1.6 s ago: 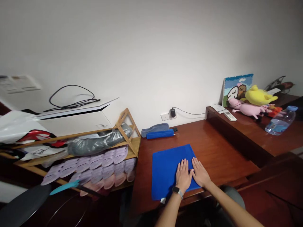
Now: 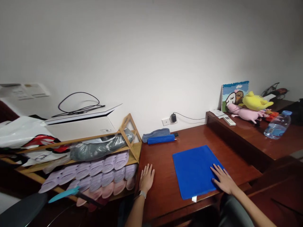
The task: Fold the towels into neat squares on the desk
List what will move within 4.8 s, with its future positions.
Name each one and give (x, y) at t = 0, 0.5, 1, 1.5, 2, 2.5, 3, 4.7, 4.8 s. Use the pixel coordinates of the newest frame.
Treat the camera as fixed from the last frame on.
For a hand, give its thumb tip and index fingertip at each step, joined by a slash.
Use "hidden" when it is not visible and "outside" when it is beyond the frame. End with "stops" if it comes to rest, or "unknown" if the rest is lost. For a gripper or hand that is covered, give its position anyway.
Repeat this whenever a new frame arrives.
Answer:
blue towel: (199, 170) (200, 165) (201, 140) (200, 135) stops
blue towel: (161, 139) (161, 139) (161, 139) (161, 139) (158, 142) (161, 173) (171, 197) (188, 188) (188, 187)
right hand: (211, 178)/(209, 167) (190, 168)/(192, 159) (194, 143)/(196, 138) (195, 139)/(196, 135) (170, 141)/(169, 138) (160, 184)/(162, 181) (168, 199)/(168, 198) (241, 147)/(247, 151) (238, 144)/(245, 148)

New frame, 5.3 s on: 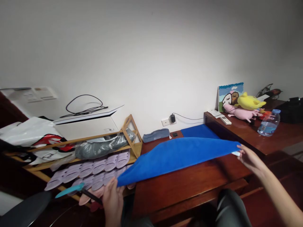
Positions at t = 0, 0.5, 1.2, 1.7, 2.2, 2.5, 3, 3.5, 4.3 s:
blue towel: (179, 155) (183, 175) (172, 174) (164, 175) (163, 187) (166, 203) (170, 209) (164, 200) (179, 162)
left hand: (119, 177)/(117, 176) (134, 191)/(135, 191) (181, 187)/(183, 186) (168, 174)/(167, 174) (203, 214)/(210, 217) (162, 179)/(155, 185) (167, 193)/(172, 184) (144, 180)/(153, 170) (126, 140)/(125, 139)

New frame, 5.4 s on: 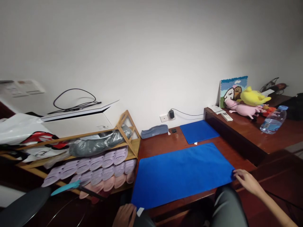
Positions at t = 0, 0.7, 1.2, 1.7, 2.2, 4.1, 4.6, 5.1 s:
blue towel: (182, 174) (183, 175) (184, 174) (181, 174) (182, 174) (179, 172) (171, 175) (158, 185)
right hand: (233, 173)/(232, 175) (182, 158)/(181, 152) (203, 148)/(205, 143) (210, 146)/(212, 142) (175, 157)/(175, 151) (212, 140)/(212, 142) (180, 137)/(179, 139) (139, 166)/(137, 167)

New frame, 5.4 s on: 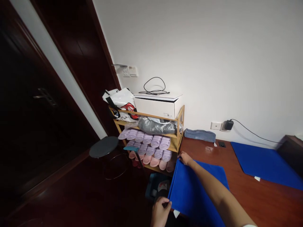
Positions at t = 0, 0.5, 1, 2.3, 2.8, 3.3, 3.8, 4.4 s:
blue towel: (198, 190) (197, 188) (232, 184) (232, 195) (218, 192) stops
left hand: (171, 200)/(170, 203) (169, 177)/(166, 179) (193, 159)/(189, 154) (203, 185)/(199, 184) (185, 199)/(189, 202) (204, 190)/(205, 178) (223, 179)/(223, 171) (200, 164)/(197, 156)
right hand: (180, 159)/(177, 157) (204, 149)/(202, 147) (272, 158)/(259, 152) (217, 151)/(213, 147) (237, 199)/(238, 187) (236, 185)/(237, 178) (230, 174)/(233, 167) (231, 173)/(233, 166)

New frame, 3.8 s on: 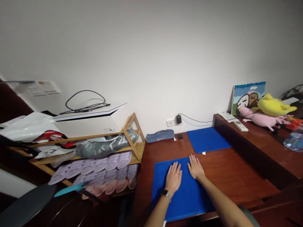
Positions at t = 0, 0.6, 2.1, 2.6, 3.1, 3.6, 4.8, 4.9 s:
left hand: (181, 172)/(181, 165) (163, 168)/(160, 161) (180, 165)/(179, 158) (167, 165)/(163, 159) (185, 180)/(183, 169) (161, 190)/(158, 179) (177, 187)/(175, 175) (190, 182)/(188, 171)
right hand: (188, 164)/(190, 156) (188, 162)/(190, 155) (187, 163)/(188, 156) (187, 163)/(189, 156) (190, 178)/(190, 167) (190, 181)/(191, 170) stops

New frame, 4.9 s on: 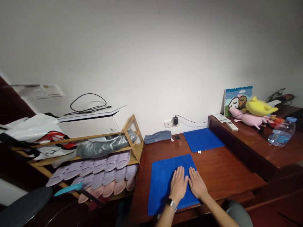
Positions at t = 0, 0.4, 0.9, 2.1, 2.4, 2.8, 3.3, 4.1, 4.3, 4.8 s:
left hand: (186, 177)/(184, 167) (168, 176)/(164, 168) (160, 177)/(157, 169) (160, 162)/(158, 156) (185, 162)/(183, 156) (158, 164)/(154, 159) (186, 162)/(184, 155) (177, 162)/(176, 155) (186, 162)/(184, 156) (157, 165)/(155, 158)
right hand: (188, 178)/(189, 169) (188, 178)/(189, 169) (182, 161)/(184, 155) (182, 161)/(184, 155) (182, 162)/(183, 156) (183, 161)/(184, 155) (183, 163)/(183, 156) (183, 162)/(184, 155) (183, 162)/(183, 156) (182, 159)/(184, 154)

